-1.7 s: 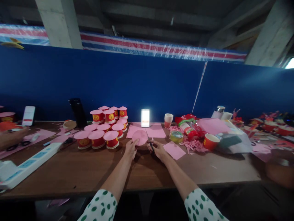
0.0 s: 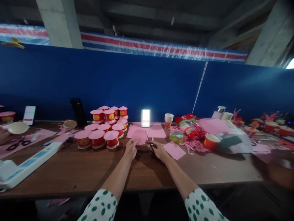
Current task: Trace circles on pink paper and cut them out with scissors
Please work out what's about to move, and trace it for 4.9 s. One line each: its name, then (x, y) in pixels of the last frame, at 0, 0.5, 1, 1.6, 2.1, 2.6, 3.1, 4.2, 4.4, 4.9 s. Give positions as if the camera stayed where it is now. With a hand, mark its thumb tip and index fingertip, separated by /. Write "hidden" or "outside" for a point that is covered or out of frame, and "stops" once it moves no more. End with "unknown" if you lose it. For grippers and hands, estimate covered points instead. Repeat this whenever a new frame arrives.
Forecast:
right hand: (148, 146)/(146, 142) (148, 145)/(146, 142) (148, 146)/(146, 142) (148, 145)/(146, 142) (148, 146)/(146, 143) (148, 146)/(146, 144) (151, 143)/(152, 140) (148, 145)/(146, 143) stops

